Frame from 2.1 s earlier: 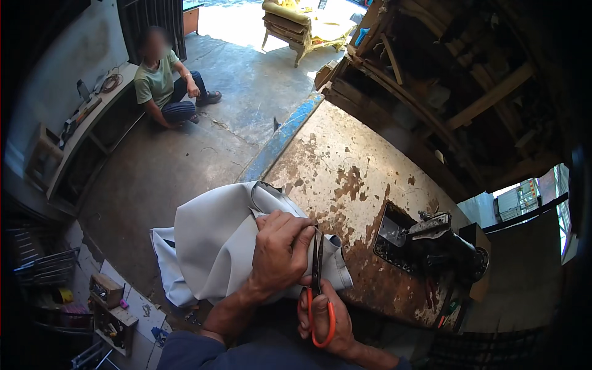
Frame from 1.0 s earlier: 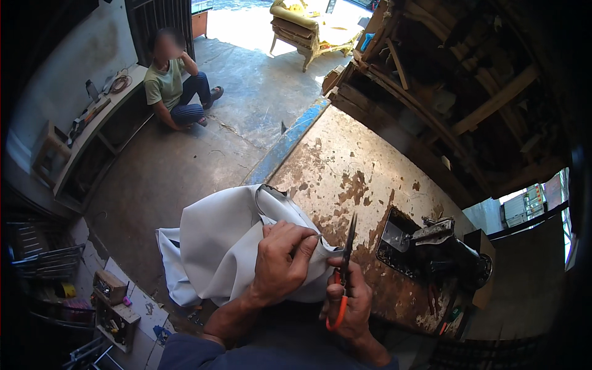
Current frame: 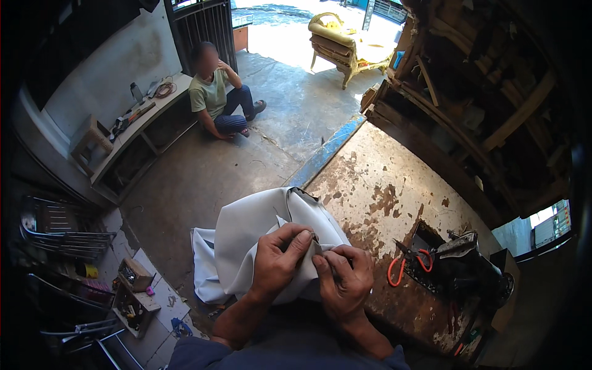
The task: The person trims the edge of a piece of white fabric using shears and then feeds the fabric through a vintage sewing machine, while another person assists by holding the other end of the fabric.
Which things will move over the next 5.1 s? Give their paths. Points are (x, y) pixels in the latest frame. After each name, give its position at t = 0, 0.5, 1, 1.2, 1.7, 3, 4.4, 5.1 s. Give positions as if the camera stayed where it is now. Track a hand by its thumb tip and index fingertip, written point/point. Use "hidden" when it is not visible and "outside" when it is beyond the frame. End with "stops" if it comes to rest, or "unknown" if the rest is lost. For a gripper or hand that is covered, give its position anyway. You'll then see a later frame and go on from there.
white fabric cover with black zipper: (254, 239) (255, 238) (250, 242) (252, 242) (251, 243) (286, 249) (350, 215) (356, 229)
orange-handled shears: (409, 258) (409, 258) (409, 258) (409, 258) (409, 258) hidden (413, 261) (425, 295)
left hand: (307, 235)/(313, 237) (300, 230)/(308, 232) (315, 246)/(309, 227) (312, 243)/(308, 234) (308, 227)/(307, 232) (280, 238)/(280, 230) (384, 284)/(402, 258) (381, 292)/(400, 289)
right hand: (320, 257)/(327, 256) (326, 252)/(332, 248) (329, 249)/(333, 245) (329, 249)/(332, 246) (330, 249)/(333, 246) (316, 256)/(320, 250) (409, 270)/(410, 267) (425, 321)/(428, 318)

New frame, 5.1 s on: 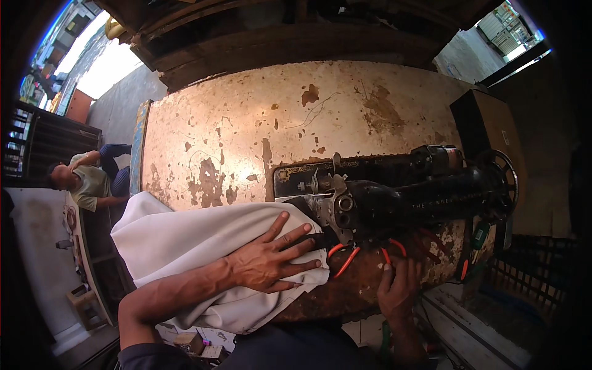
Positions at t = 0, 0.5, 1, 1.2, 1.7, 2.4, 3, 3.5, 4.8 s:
white fabric cover with black zipper: (208, 250) (209, 238) (209, 233) (206, 229) (211, 226) (211, 231) (207, 231) stops
left hand: (297, 282)/(320, 263) (299, 268)/(324, 250) (294, 265)/(324, 249) (292, 263)/(326, 237) (293, 263)/(323, 229) (290, 259)/(322, 227) (290, 260)/(321, 227) (290, 259)/(322, 232) (304, 255)/(322, 226)
right hand: (391, 266)/(393, 260) (392, 267)/(395, 260) (330, 220)/(334, 212) (330, 233)/(329, 226) (342, 253)/(339, 247) (518, 175)/(510, 178) (394, 232)/(383, 235) (334, 160)/(319, 176) (339, 237)/(333, 224)

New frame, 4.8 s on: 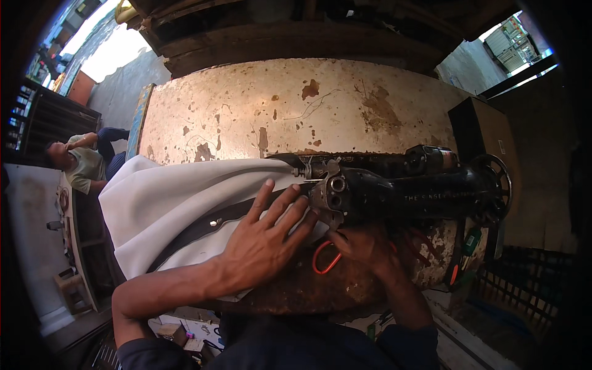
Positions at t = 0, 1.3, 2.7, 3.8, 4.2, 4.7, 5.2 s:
left hand: (291, 248)/(311, 220) (288, 227)/(291, 217) (283, 254)/(300, 238) (297, 246)/(311, 228) (296, 248)/(312, 229) (295, 257)/(315, 231) (295, 256)/(315, 231)
right hand: (328, 232)/(322, 219) (321, 232)/(311, 219) (305, 251)/(307, 246) (302, 261)/(305, 254) (299, 265)/(303, 257) (340, 242)/(335, 236) (333, 232)/(320, 221)

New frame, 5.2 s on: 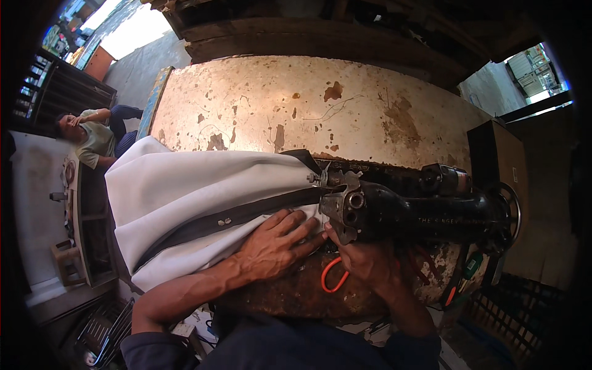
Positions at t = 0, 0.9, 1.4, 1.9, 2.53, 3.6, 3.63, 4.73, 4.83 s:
white fabric cover with black zipper: (204, 205) (202, 195) (200, 194) (199, 193) (198, 192) (199, 191) (198, 191) (207, 232) (219, 233)
sewing machine handwheel: (501, 217) (501, 217) (501, 217) (501, 217) (501, 217) (501, 213) (501, 213) (506, 232) (506, 232)
left hand: (299, 256)/(322, 235) (294, 243)/(315, 219) (296, 239)/(315, 218) (297, 238)/(317, 217) (297, 236)/(319, 214) (300, 232)/(319, 211) (301, 231)/(319, 210) (193, 246)/(186, 247) (192, 257)/(186, 258)
right hand: (340, 238)/(328, 225) (339, 232)/(335, 211) (338, 231)/(327, 217) (342, 227)/(324, 214) (348, 230)/(330, 213) (521, 188)/(511, 191) (524, 197)/(513, 196) (276, 274)/(276, 264) (264, 275)/(262, 260)

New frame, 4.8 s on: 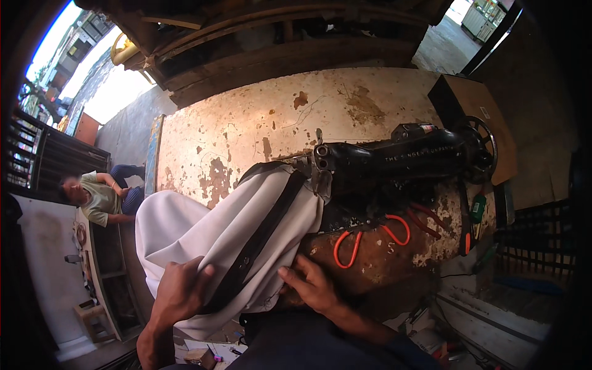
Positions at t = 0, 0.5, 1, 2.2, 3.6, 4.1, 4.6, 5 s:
white fabric cover with black zipper: (229, 240) (241, 257) (240, 262) (232, 262) (230, 257) (227, 258) (231, 261) (233, 262)
left hand: (209, 263)/(205, 269) (211, 203)/(206, 187) (267, 226)/(284, 214) (294, 234)/(311, 212) (297, 230)/(317, 209) (294, 237)/(315, 222) (294, 202)/(286, 188) (290, 189)/(291, 180)
right hand: (279, 270)/(276, 261) (283, 308)/(288, 307) (279, 308)/(290, 299) (301, 257)/(301, 266) (328, 158)/(324, 145) (332, 203)/(327, 186) (321, 234)/(311, 226) (321, 235)/(311, 228)

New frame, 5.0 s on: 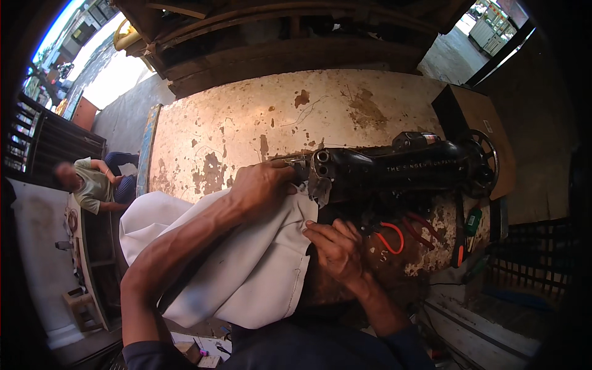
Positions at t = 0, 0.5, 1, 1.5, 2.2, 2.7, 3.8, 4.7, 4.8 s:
white fabric cover with black zipper: (227, 259) (226, 256) (224, 257) (227, 258) (221, 256) (221, 255) (226, 248) (217, 248) (218, 249)
left hand: (289, 190)/(291, 180) (291, 212)/(303, 206) (290, 206)/(304, 202) (285, 209)/(305, 207) (276, 228)/(286, 222) (289, 233)/(306, 222) (286, 216)/(298, 208) (284, 230)/(301, 219) (284, 229)/(301, 217)
right hand: (317, 238)/(308, 230) (321, 239)/(311, 233) (325, 232)/(315, 226) (315, 248)/(302, 236) (310, 251)/(296, 239) (320, 251)/(309, 245) (321, 235)/(307, 233) (313, 256)/(300, 248) (313, 254)/(301, 247)

